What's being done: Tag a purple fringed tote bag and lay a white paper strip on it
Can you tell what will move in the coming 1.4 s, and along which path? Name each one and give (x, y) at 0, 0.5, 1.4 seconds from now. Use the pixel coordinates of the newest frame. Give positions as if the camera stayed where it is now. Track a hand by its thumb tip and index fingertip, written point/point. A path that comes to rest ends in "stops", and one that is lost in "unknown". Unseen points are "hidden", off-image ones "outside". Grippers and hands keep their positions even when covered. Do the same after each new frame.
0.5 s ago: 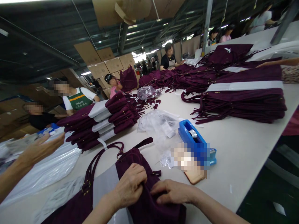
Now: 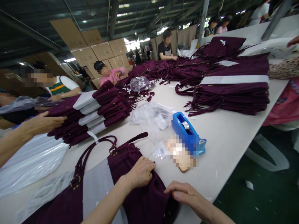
purple fringed tote bag with white strip: (104, 194) (102, 200) outside
left hand: (150, 172)/(152, 174) (150, 172)/(155, 171) (170, 190)/(166, 174)
right hand: (172, 193)/(165, 195) (168, 192)/(162, 192) (153, 186)/(149, 177)

